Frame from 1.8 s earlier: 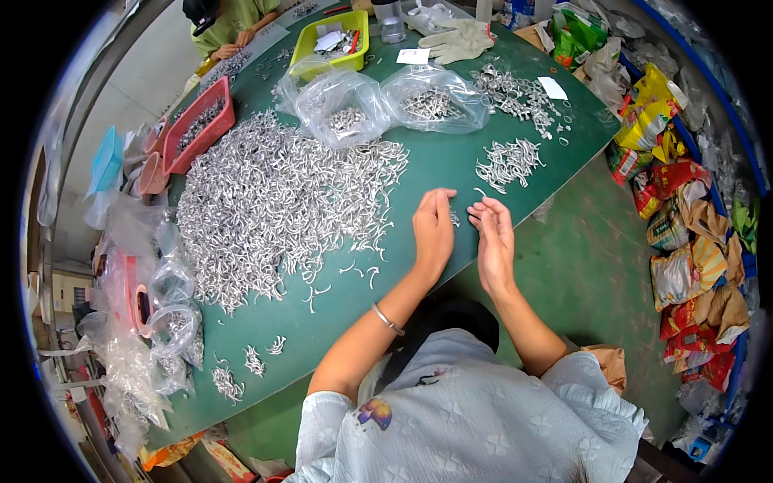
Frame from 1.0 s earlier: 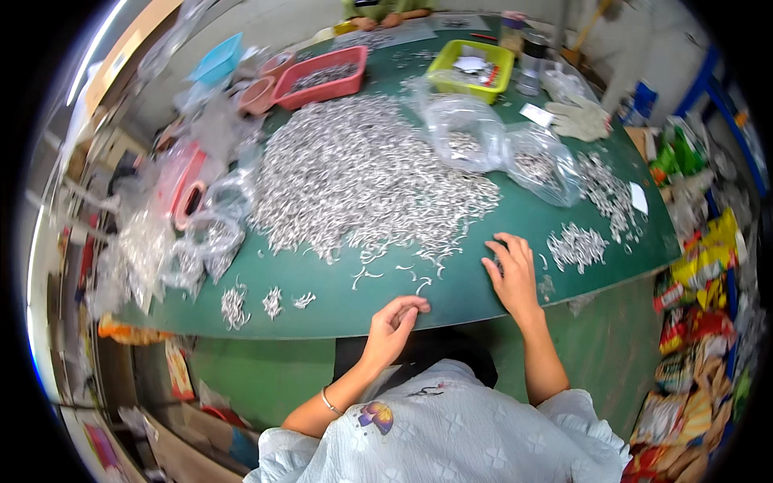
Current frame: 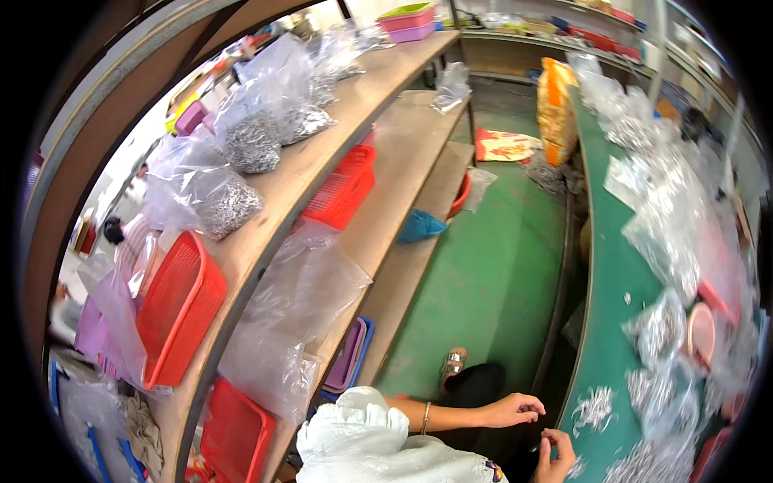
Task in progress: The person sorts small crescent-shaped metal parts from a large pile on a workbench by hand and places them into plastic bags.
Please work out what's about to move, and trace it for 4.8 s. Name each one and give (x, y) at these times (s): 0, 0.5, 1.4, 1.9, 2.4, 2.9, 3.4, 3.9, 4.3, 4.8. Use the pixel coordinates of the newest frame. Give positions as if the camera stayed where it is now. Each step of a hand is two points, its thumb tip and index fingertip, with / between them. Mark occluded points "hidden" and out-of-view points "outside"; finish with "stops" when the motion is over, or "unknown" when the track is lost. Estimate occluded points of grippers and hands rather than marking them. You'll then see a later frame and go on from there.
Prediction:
clear plastic bag of metal rings: hidden hidden hidden hidden hidden hidden hidden (254, 98) (305, 73) (316, 84)
left hand: (535, 418)/(542, 415) (461, 284)/(471, 280) (375, 339)/(382, 341) (430, 306)/(437, 302) (446, 316)/(450, 310) (441, 290)/(445, 283) (442, 280)/(445, 272) (437, 291)/(440, 282) (384, 237)/(384, 239) (343, 114)/(337, 128)
right hand: (546, 441)/(546, 434) (486, 274)/(485, 269) (332, 84)/(328, 87) (259, 105)/(260, 102) (254, 102)/(256, 99) (246, 109)/(248, 106) (237, 87)/(241, 85) (240, 42)/(242, 47) (267, 30)/(264, 41) (250, 41)/(251, 45)

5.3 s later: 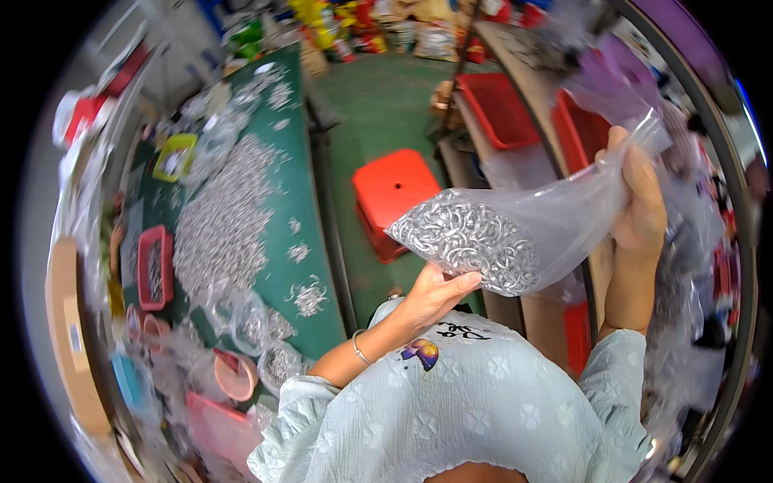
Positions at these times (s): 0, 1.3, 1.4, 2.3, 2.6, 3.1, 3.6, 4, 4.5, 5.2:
clear plastic bag of metal rings: (507, 235) (294, 249) (288, 255) (193, 234) (186, 247) (208, 247) (248, 214) (249, 212) (191, 227) (168, 231)
left hand: (478, 276)/(481, 241) (214, 244)/(216, 243) (205, 247)/(209, 245) (136, 220)/(140, 212) (131, 231)/(132, 224) (152, 227)/(149, 219) (192, 189)/(191, 183) (198, 182)/(197, 177) (147, 200)/(148, 199) (149, 197)/(146, 205)
right hand: (631, 146)/(611, 150) (336, 188)/(326, 175) (365, 198)/(355, 184) (401, 139)/(403, 135) (377, 137)/(377, 137) (370, 143)/(371, 146) (376, 139)/(376, 141) (388, 137)/(384, 137) (353, 147)/(344, 144) (348, 164)/(334, 158)

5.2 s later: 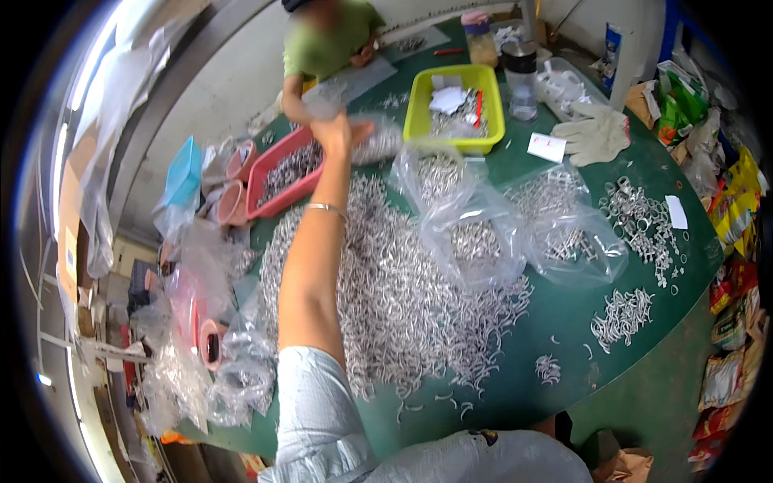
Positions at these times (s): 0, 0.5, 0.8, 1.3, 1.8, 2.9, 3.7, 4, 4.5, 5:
clear plastic bag of metal rings: (372, 136) hidden hidden hidden (423, 49) (423, 49) (423, 49) (423, 49) (434, 55) (403, 36)
left hand: (349, 107)/(341, 108) (314, 291)/(302, 260) (379, 397)/(364, 374) (393, 371)/(373, 345) (400, 372)/(381, 346) (380, 373)/(367, 353) (391, 126)/(377, 87) (429, 62)/(406, 28) (434, 35)/(414, 8) (363, 13)/(367, 15)
right hand: (511, 420)/(524, 395) (517, 423)/(524, 401) (504, 450)/(502, 440) (412, 337)/(409, 313) (460, 273)/(466, 242) (417, 357)/(413, 325) (478, 352)/(466, 342) (497, 348)/(490, 343) (473, 358)/(471, 362) (486, 355)/(483, 378)

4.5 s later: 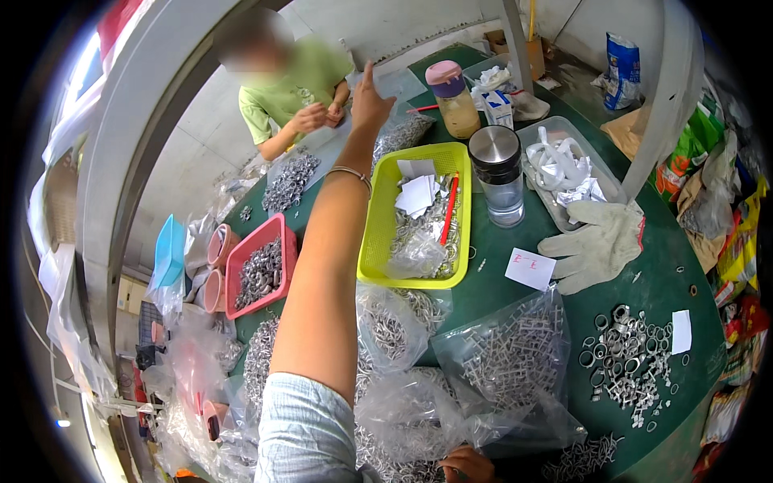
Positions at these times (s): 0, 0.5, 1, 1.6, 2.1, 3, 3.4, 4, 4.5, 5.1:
clear plastic bag of metal rings: (400, 123) (358, 104) (311, 133) (364, 135) stops
left hand: (394, 101)/(366, 66) (302, 88)/(309, 89) (255, 130)/(268, 127) (332, 129)/(338, 130) (322, 239)/(318, 222) (396, 477)/(379, 461) (388, 449)/(365, 429) (383, 454)/(361, 437) (375, 469)/(359, 452) (370, 468)/(358, 452)
right hand: (437, 465)/(437, 466) (450, 463)/(448, 478) (447, 463)/(447, 454) (452, 457)/(454, 455) (455, 455)/(452, 454) (464, 432)/(460, 428) (377, 435)/(366, 411) (380, 453)/(363, 432) (381, 454)/(361, 436) (435, 285)/(450, 254)

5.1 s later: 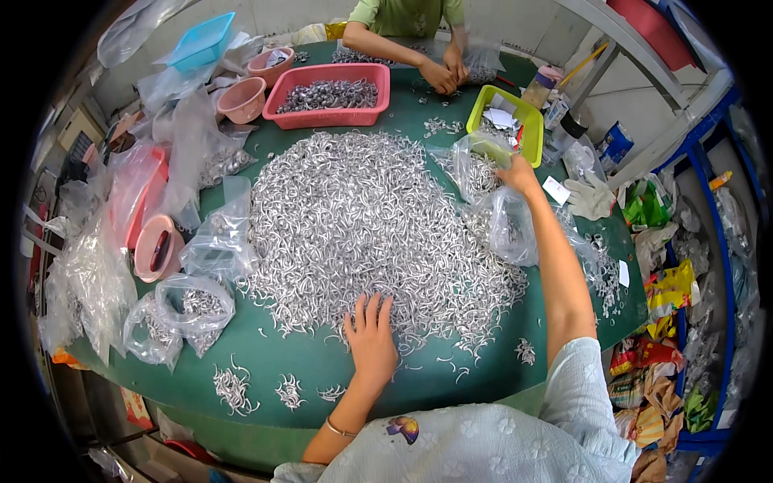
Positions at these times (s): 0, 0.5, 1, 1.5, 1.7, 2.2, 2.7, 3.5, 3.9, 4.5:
left hand: (387, 330)/(389, 300) (386, 329)/(390, 299) (387, 356)/(397, 326) (382, 364)/(388, 343) (386, 353)/(391, 336) (400, 339)/(402, 320) (403, 350)/(411, 330) (375, 320)/(380, 312) (392, 325)/(400, 302) (377, 317)/(382, 306)
right hand: (493, 174)/(506, 162) (509, 223)/(518, 199) (411, 340)/(400, 318) (403, 339)/(395, 315) (428, 328)/(425, 315) (438, 289)/(441, 266) (447, 315)/(441, 303) (426, 330)/(420, 319) (411, 325)/(411, 298) (469, 274)/(468, 257)

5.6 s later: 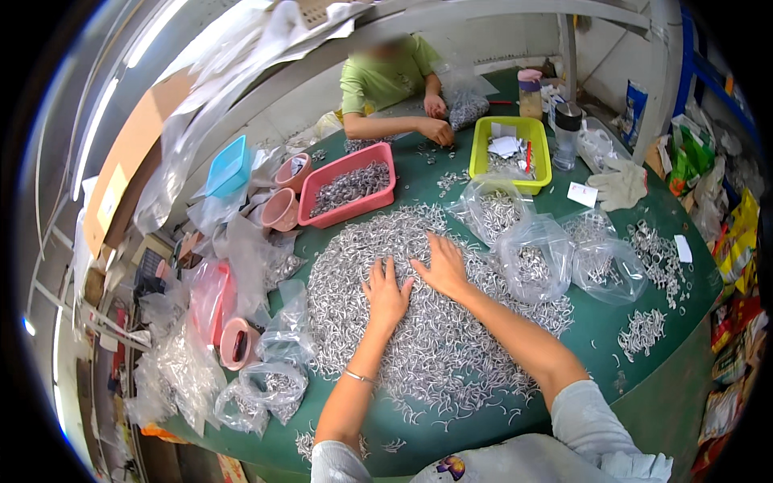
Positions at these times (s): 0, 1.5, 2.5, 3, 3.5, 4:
small metal part: hidden hidden (417, 337) (415, 352) (476, 366) (647, 221)
left hand: (409, 284)/(387, 258) (400, 295)/(395, 278) (416, 340)/(415, 332) (420, 357)/(421, 351) (472, 367)/(483, 369) (478, 348)/(477, 325)
right hand: (411, 264)/(428, 233) (416, 286)/(409, 266) (441, 336)/(432, 329) (462, 358)/(452, 350) (484, 371)/(482, 365) (646, 224)/(649, 220)

